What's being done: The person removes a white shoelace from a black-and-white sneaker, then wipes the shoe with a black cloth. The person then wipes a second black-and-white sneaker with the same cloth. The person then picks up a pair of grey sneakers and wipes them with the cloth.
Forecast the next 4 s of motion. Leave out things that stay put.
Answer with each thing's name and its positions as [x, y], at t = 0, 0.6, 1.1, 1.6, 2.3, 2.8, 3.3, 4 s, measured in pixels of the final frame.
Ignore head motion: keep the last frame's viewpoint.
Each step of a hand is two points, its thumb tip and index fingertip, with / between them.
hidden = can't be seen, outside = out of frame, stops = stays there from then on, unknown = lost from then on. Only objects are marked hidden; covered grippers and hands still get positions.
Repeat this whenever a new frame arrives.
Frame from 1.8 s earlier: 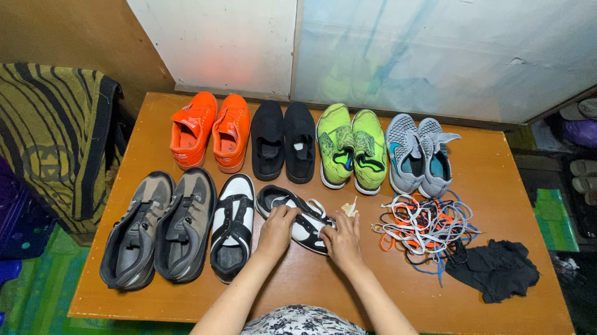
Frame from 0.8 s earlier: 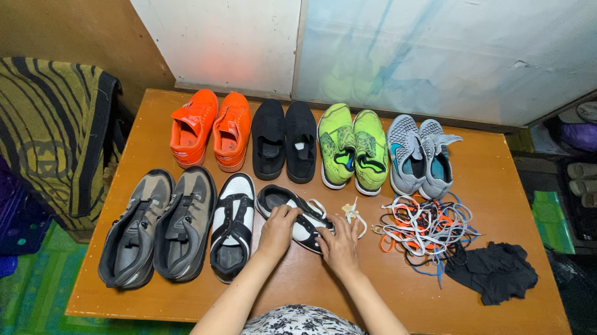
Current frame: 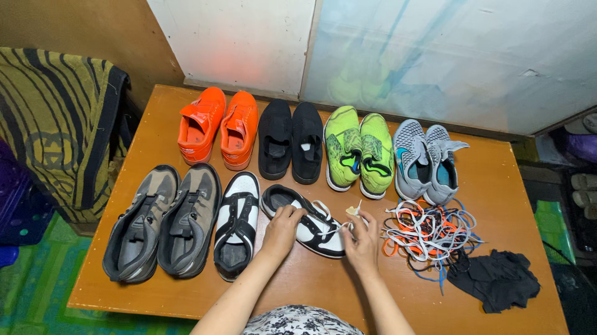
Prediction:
white shoelace: [338, 225] [338, 223] [327, 215] [331, 217] [357, 222] [353, 220] [353, 222] [358, 223]
left hand: [297, 220]/[304, 213] [297, 219]/[304, 213] [298, 220]/[304, 213] [297, 220]/[304, 213] [297, 221]/[305, 214] [298, 222]/[304, 216] [297, 222]/[305, 216] [305, 229]/[302, 228]
right hand: [344, 229]/[349, 218] [339, 236]/[340, 235] [326, 237]/[326, 223] [319, 235]/[323, 236] [382, 215]/[390, 208] [329, 240]/[324, 232] [329, 243]/[334, 243] [334, 239]/[338, 235]

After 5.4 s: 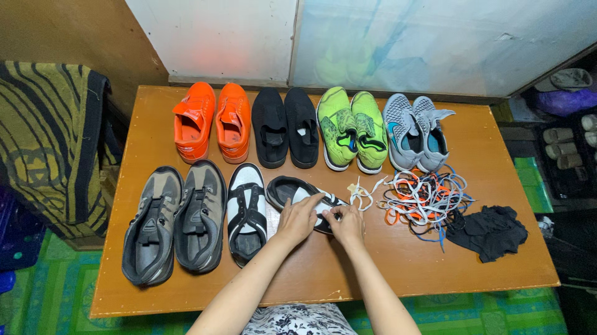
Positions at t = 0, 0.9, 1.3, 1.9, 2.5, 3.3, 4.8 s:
white shoelace: [353, 197] [342, 213] [352, 198] [344, 219] [351, 198] [352, 211] [355, 198]
right hand: [324, 211]/[334, 211] [344, 232]/[345, 235] [328, 209]/[337, 212] [353, 238]/[355, 240] [343, 215]/[352, 208] [376, 240]/[379, 242] [343, 220]/[352, 217]

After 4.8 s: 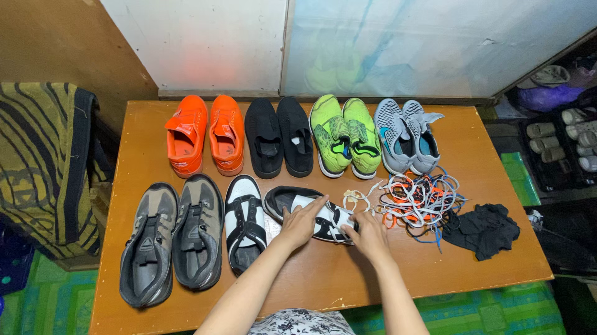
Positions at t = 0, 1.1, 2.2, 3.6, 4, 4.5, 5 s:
left hand: [308, 218]/[326, 195] [305, 221]/[327, 195] [308, 219]/[326, 194] [312, 217]/[326, 196] [312, 219]/[324, 196] [313, 219]/[320, 194] [300, 235]/[309, 226]
right hand: [343, 226]/[352, 222] [329, 228]/[336, 230] [340, 224]/[328, 214] [339, 216]/[340, 215] [325, 220]/[323, 215] [329, 217]/[324, 206] [326, 218]/[326, 216]

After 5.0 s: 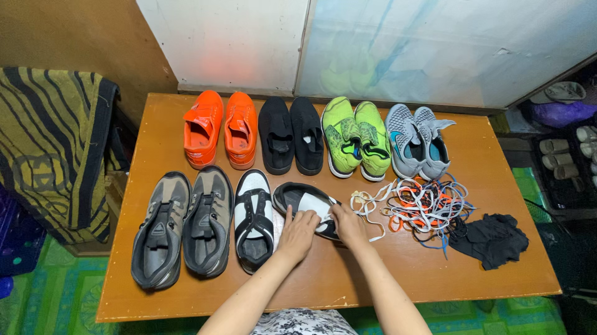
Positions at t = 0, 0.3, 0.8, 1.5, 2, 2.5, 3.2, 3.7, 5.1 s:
white shoelace: [365, 207] [361, 207] [346, 200] [335, 204] [308, 189] [319, 208] [334, 209] [311, 195] [307, 197]
left hand: [307, 230]/[316, 222] [308, 228]/[318, 219] [312, 237]/[318, 211] [307, 189]/[321, 191] [258, 155]/[273, 152] [280, 174]/[291, 178] [319, 211]/[309, 214] [286, 176]/[290, 185] [312, 196]/[306, 188]
right hand: [333, 216]/[334, 214] [338, 212]/[337, 211] [301, 214]/[299, 209] [348, 229]/[353, 214] [350, 229]/[354, 220] [347, 218]/[350, 199] [343, 214]/[347, 198] stops

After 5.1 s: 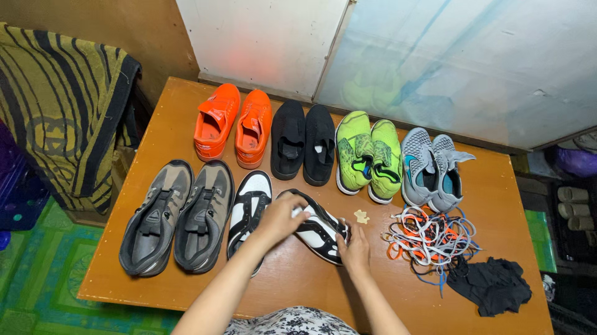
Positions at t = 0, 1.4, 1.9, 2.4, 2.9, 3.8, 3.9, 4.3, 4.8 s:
white shoelace: [302, 215] [290, 218] [291, 221] [286, 217] [295, 219] [297, 225] [299, 224] [301, 219] [306, 212]
left hand: [308, 215]/[303, 205] [287, 197]/[292, 204] [287, 193]/[293, 201] [276, 189]/[282, 195] [300, 203]/[294, 189] [309, 206]/[310, 212] [306, 201]/[307, 208] [301, 200]/[306, 204] [301, 195]/[306, 197]
right hand: [338, 235]/[346, 222] [336, 233]/[347, 227] [337, 235]/[347, 232] [339, 236]/[344, 233] [342, 235]/[348, 232] [339, 236]/[346, 232] [340, 236]/[346, 232] [337, 244]/[338, 234] [327, 255]/[329, 240]

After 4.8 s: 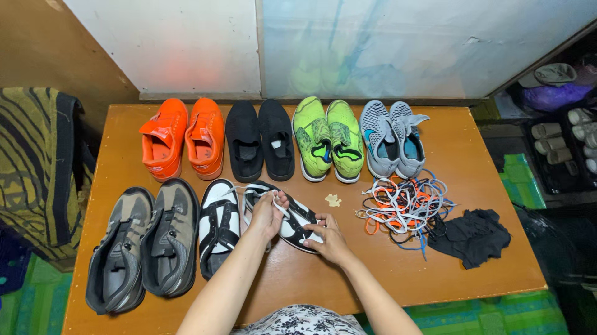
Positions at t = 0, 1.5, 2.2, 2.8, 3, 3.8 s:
white shoelace: [279, 207] [273, 197] [262, 204] [281, 200] [284, 201] [293, 204]
left hand: [270, 192]/[276, 193] [293, 212]/[299, 219] [297, 238]/[299, 216] [297, 226]/[301, 219] [297, 233]/[303, 215] [256, 200]/[259, 175]
right hand: [306, 245]/[305, 230] [304, 235]/[304, 222] [307, 215]/[305, 215] [308, 214]/[304, 217] [305, 212]/[305, 216] [337, 213]/[332, 215]

